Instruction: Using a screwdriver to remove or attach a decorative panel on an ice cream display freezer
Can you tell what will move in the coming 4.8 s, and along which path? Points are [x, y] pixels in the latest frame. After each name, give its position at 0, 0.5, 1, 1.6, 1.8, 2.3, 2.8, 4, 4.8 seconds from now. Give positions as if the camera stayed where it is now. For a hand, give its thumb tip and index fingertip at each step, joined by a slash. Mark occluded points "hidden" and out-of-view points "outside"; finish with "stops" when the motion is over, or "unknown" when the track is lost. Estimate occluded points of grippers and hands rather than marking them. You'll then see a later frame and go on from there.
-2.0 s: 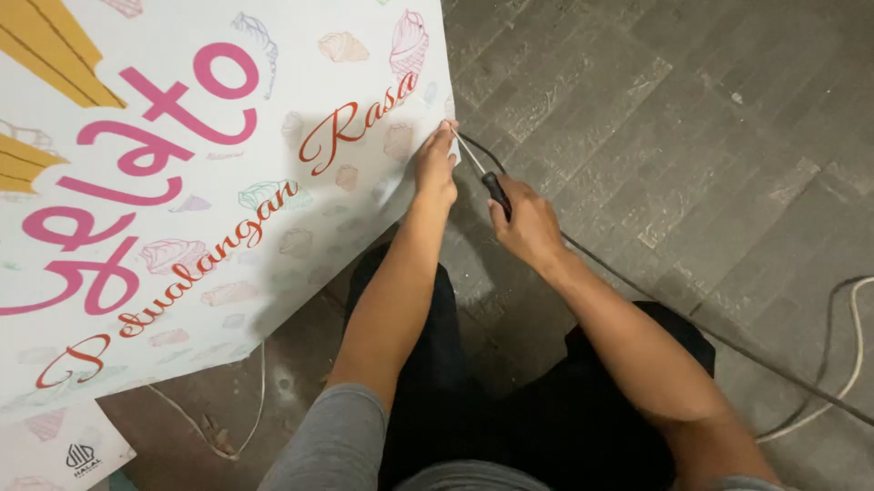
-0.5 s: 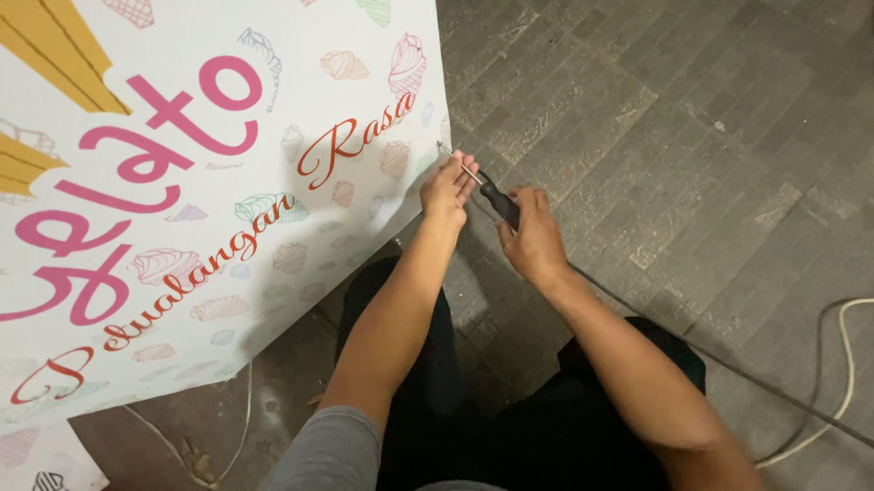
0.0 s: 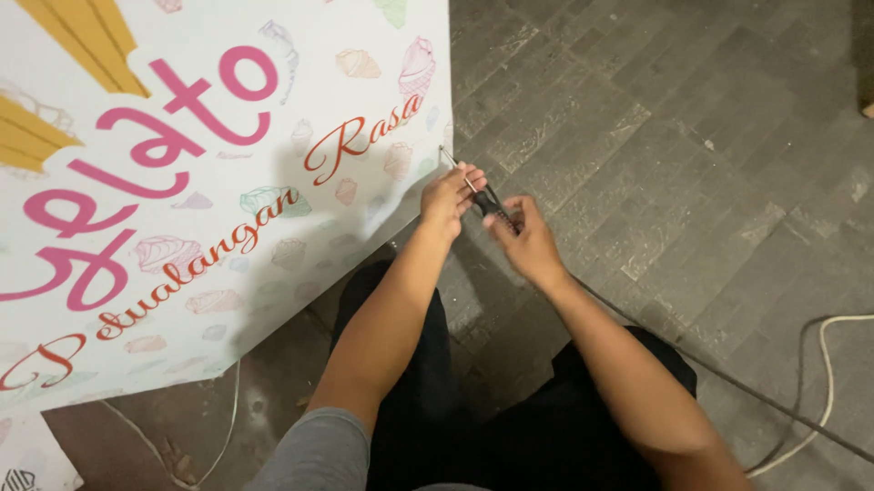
right hand: [487, 219]/[505, 207] [496, 220]/[510, 211] [488, 235]/[514, 210] [503, 224]/[504, 227] [512, 214]/[507, 217] [493, 238]/[516, 207] [503, 235]/[520, 214] [495, 232]/[502, 233] [507, 214]/[483, 232]

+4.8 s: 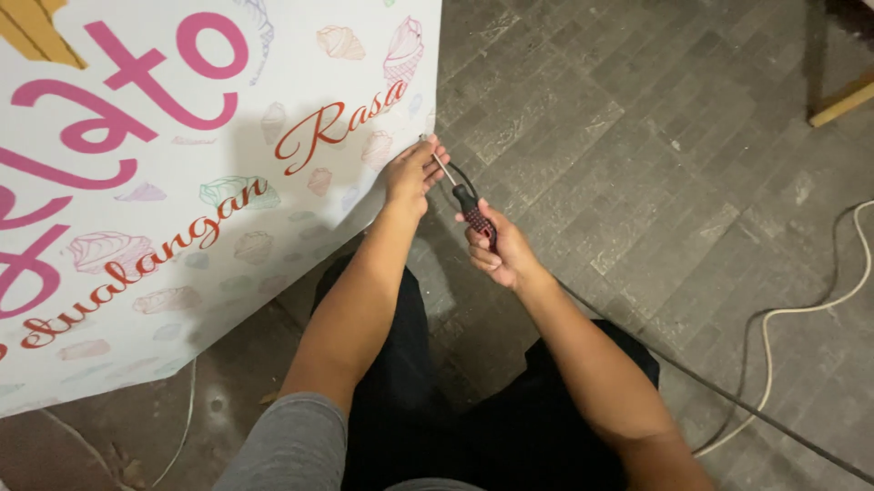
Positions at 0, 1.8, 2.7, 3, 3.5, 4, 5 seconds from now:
black and red handled screwdriver: [460, 192] [583, 278] outside outside outside hidden hidden
right hand: [487, 201]/[461, 218] [537, 294]/[574, 301] outside outside outside unknown

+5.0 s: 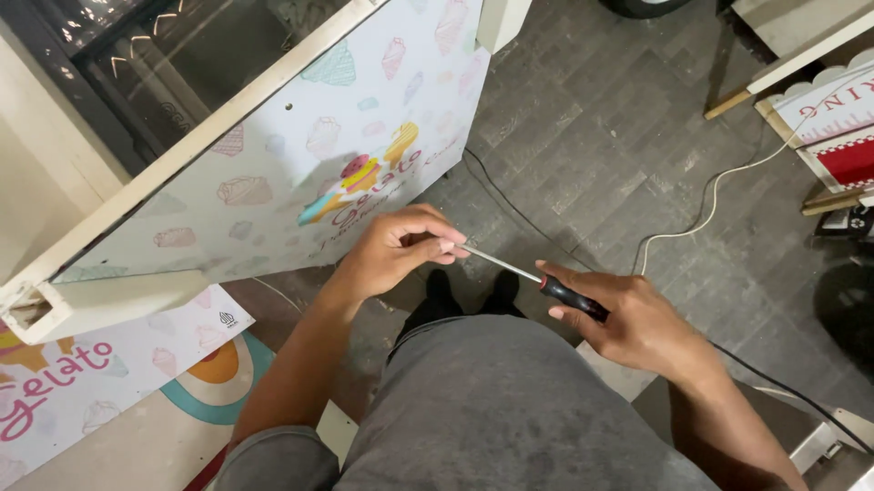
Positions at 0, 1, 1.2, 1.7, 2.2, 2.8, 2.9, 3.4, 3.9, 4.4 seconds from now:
black and red handled screwdriver: [541, 282] [562, 182] [554, 153] [544, 145] [543, 151] [540, 152] [543, 154] [544, 149] stops
small metal screw: [451, 243] [516, 153] [500, 129] [495, 124] [505, 121] [517, 117] [519, 118] [519, 117] [519, 115] hidden
left hand: [451, 243]/[461, 235] [512, 149]/[512, 149] [500, 130]/[497, 132] [500, 121]/[493, 124] [515, 123]/[511, 127] [521, 131]/[515, 141] [522, 129]/[521, 138] [522, 135]/[517, 143] [520, 137]/[516, 147] [518, 134]/[525, 135]
right hand: [554, 311]/[538, 268] [569, 203]/[573, 188] [565, 173]/[565, 162] [552, 161]/[552, 155] [552, 161]/[550, 163] [548, 168]/[552, 171] [562, 158]/[550, 170] [559, 159]/[561, 167] [559, 161]/[560, 167] [567, 152]/[556, 168]

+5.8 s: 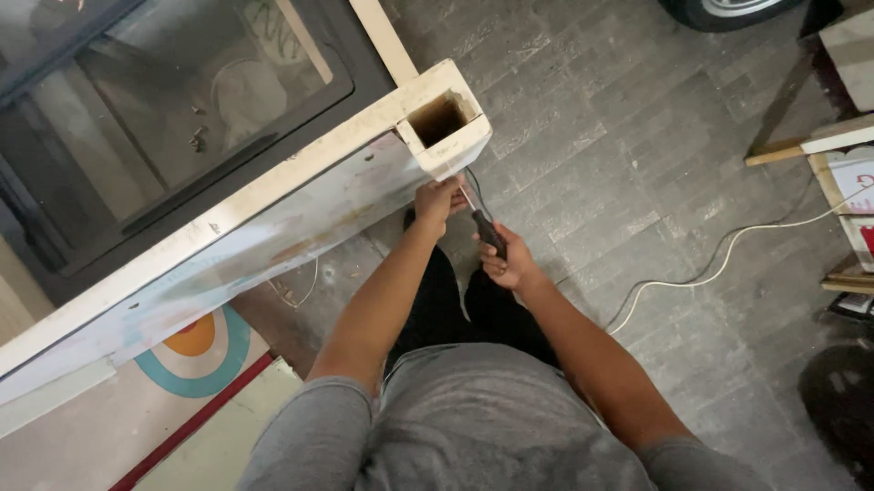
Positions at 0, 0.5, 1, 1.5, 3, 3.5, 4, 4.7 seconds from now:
black and red handled screwdriver: [478, 217] [475, 218] [473, 221] [472, 221] [479, 218] [567, 245] [543, 282] [521, 313]
small metal screw: hidden hidden hidden hidden hidden hidden [179, 84] [118, 284]
left hand: [462, 174]/[461, 183] [458, 175]/[460, 185] [459, 177]/[460, 186] [458, 178]/[458, 185] [236, 416]/[272, 406] [154, 94]/[145, 81] [187, 97]/[186, 87] [95, 297]/[114, 257]
right hand: [497, 220]/[479, 234] [491, 220]/[479, 234] [488, 220]/[483, 238] [490, 223]/[468, 235] [489, 228]/[487, 232] [567, 258]/[564, 267] [543, 292]/[538, 300] [513, 344]/[512, 320]

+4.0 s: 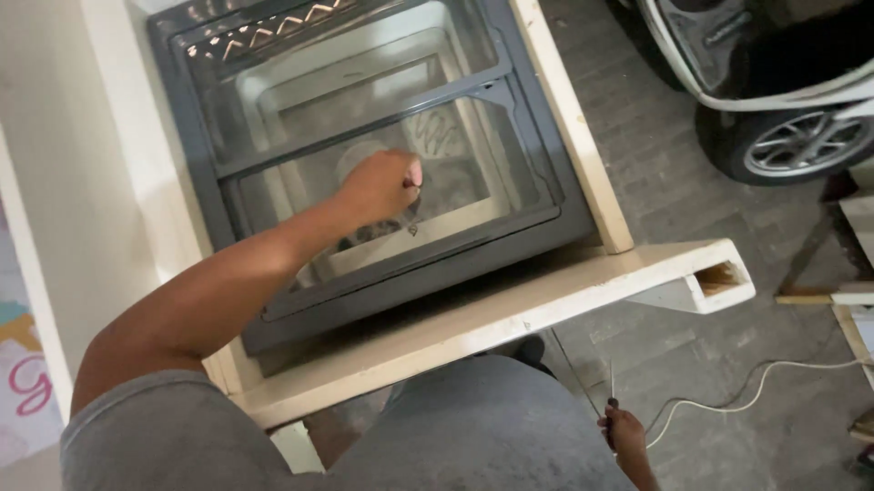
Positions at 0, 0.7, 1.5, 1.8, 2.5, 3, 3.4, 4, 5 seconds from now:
black and red handled screwdriver: [612, 401] [725, 456] outside outside outside [534, 447] [522, 366] [519, 328] [532, 315]
small metal screw: [408, 183] [618, 411] outside outside outside [525, 384] [507, 313] [514, 244] [516, 272]
left hand: [411, 194]/[412, 186] [603, 419]/[623, 389] outside outside outside [522, 393]/[519, 371] [503, 308]/[507, 304] [509, 254]/[518, 241] [533, 287]/[544, 282]
right hand: [613, 412]/[605, 418] [711, 485]/[713, 461] outside outside outside [524, 476]/[531, 457] [517, 384]/[525, 366] [513, 345]/[528, 337] [559, 334]/[543, 333]

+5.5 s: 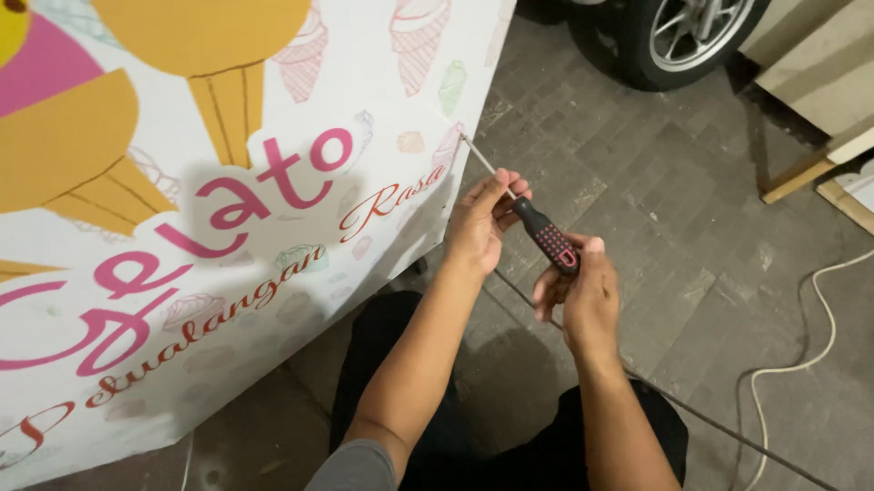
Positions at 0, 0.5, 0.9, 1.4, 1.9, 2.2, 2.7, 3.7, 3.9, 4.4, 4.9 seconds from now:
black and red handled screwdriver: [520, 205] [526, 202] [528, 206] [532, 206] [534, 207] [531, 214] [540, 210] [530, 214] [533, 218] [538, 214] [574, 276]
small metal screw: [462, 135] [466, 135] [467, 136] [472, 140] [472, 144] [472, 146] [475, 146] [474, 147] [480, 149] [482, 149] [460, 132]
left hand: [499, 172]/[509, 176] [500, 169]/[517, 169] [498, 169]/[515, 174] [500, 173]/[521, 170] [501, 178]/[518, 173] [500, 175]/[517, 173] [507, 176]/[524, 172] [496, 172]/[513, 168] [499, 171]/[517, 166] [501, 174]/[518, 165] [575, 239]/[589, 235]
right hand: [602, 243]/[564, 229] [562, 246]/[575, 221] [559, 248]/[569, 226] [577, 249]/[578, 227] [595, 250]/[570, 251] [579, 255]/[565, 253] [604, 242]/[566, 276] [552, 255]/[560, 239] [558, 249]/[569, 244] [552, 246]/[554, 228] [566, 301]/[565, 284]

